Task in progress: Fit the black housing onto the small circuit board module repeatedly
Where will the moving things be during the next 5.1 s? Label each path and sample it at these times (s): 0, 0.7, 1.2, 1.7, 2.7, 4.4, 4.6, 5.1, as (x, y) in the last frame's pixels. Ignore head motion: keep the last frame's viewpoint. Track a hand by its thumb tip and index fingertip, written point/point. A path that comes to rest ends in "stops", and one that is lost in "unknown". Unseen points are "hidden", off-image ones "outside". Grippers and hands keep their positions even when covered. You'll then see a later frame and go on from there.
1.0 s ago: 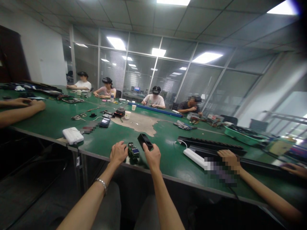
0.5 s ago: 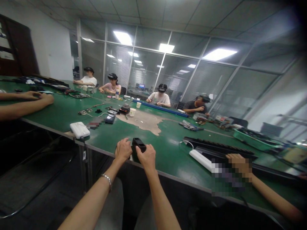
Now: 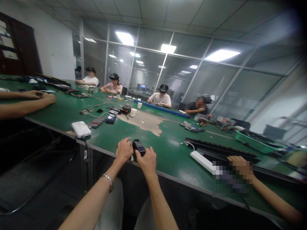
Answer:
black plastic housing: (139, 148) (150, 142) (149, 147) (146, 142) (138, 147) (148, 141) (141, 141) (137, 145)
right hand: (138, 151)/(144, 150) (150, 143)/(154, 146) (148, 151)/(157, 148) (147, 143)/(150, 145) (137, 148)/(142, 149) (148, 142)/(151, 145) (143, 140)/(146, 143) (137, 148)/(143, 148)

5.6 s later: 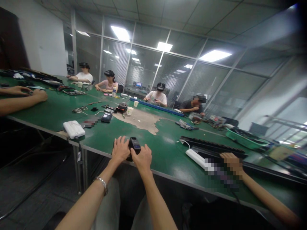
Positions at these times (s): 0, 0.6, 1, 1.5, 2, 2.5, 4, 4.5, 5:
black plastic housing: (135, 145) (145, 138) (145, 146) (146, 146) (137, 141) (135, 146) (146, 144) (145, 146) (139, 141)
right hand: (134, 149)/(140, 149) (144, 142)/(148, 144) (144, 149)/(149, 150) (145, 147)/(150, 149) (137, 143)/(142, 145) (134, 151)/(141, 148) (145, 146)/(149, 149) (145, 151)/(152, 148) (139, 142)/(143, 143)

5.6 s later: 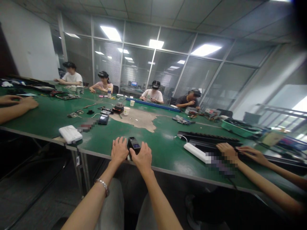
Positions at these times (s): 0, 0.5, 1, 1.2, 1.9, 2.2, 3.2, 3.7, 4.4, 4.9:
black plastic housing: (134, 145) (134, 144) (142, 142) (145, 141) (145, 144) (139, 140) (135, 144) (145, 136) (148, 144) (148, 143)

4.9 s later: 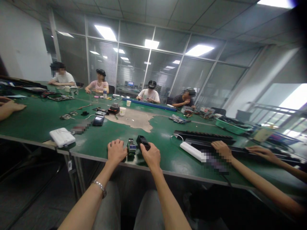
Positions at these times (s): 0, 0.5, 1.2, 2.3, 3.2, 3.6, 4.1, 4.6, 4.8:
black plastic housing: (143, 143) (133, 139) (131, 145) (143, 144) (135, 141) (131, 142) (130, 147) (131, 141) (138, 135)
right hand: (142, 144)/(147, 144) (131, 142)/(138, 143) (128, 149)/(136, 147) (142, 147)/(148, 146) (133, 141)/(138, 142) (129, 145)/(136, 145) (128, 150)/(135, 148) (130, 143)/(136, 142) (137, 137)/(142, 136)

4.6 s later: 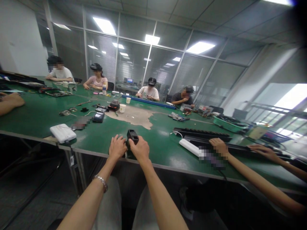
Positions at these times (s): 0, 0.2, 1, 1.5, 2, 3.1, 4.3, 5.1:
black plastic housing: (133, 137) (140, 131) (143, 141) (143, 140) (134, 137) (132, 139) (143, 141) (135, 137)
right hand: (132, 140)/(137, 139) (138, 134)/(143, 132) (142, 144)/(147, 143) (142, 142)/(147, 141) (133, 138)/(138, 139) (131, 142)/(137, 142) (141, 145)/(150, 142) (134, 139)/(139, 139)

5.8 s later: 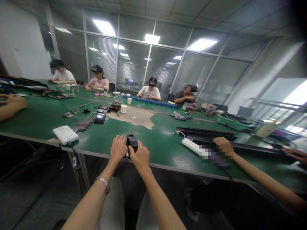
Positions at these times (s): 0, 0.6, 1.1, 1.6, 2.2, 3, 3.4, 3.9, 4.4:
black plastic housing: (132, 142) (133, 136) (146, 134) (144, 141) (139, 136) (131, 142) (132, 141) (142, 130) (147, 138)
right hand: (131, 147)/(138, 142) (133, 138)/(138, 139) (146, 137)/(151, 138) (142, 144)/(149, 144) (140, 138)/(143, 139) (130, 146)/(137, 144) (131, 144)/(137, 144) (141, 133)/(146, 132) (146, 140)/(151, 140)

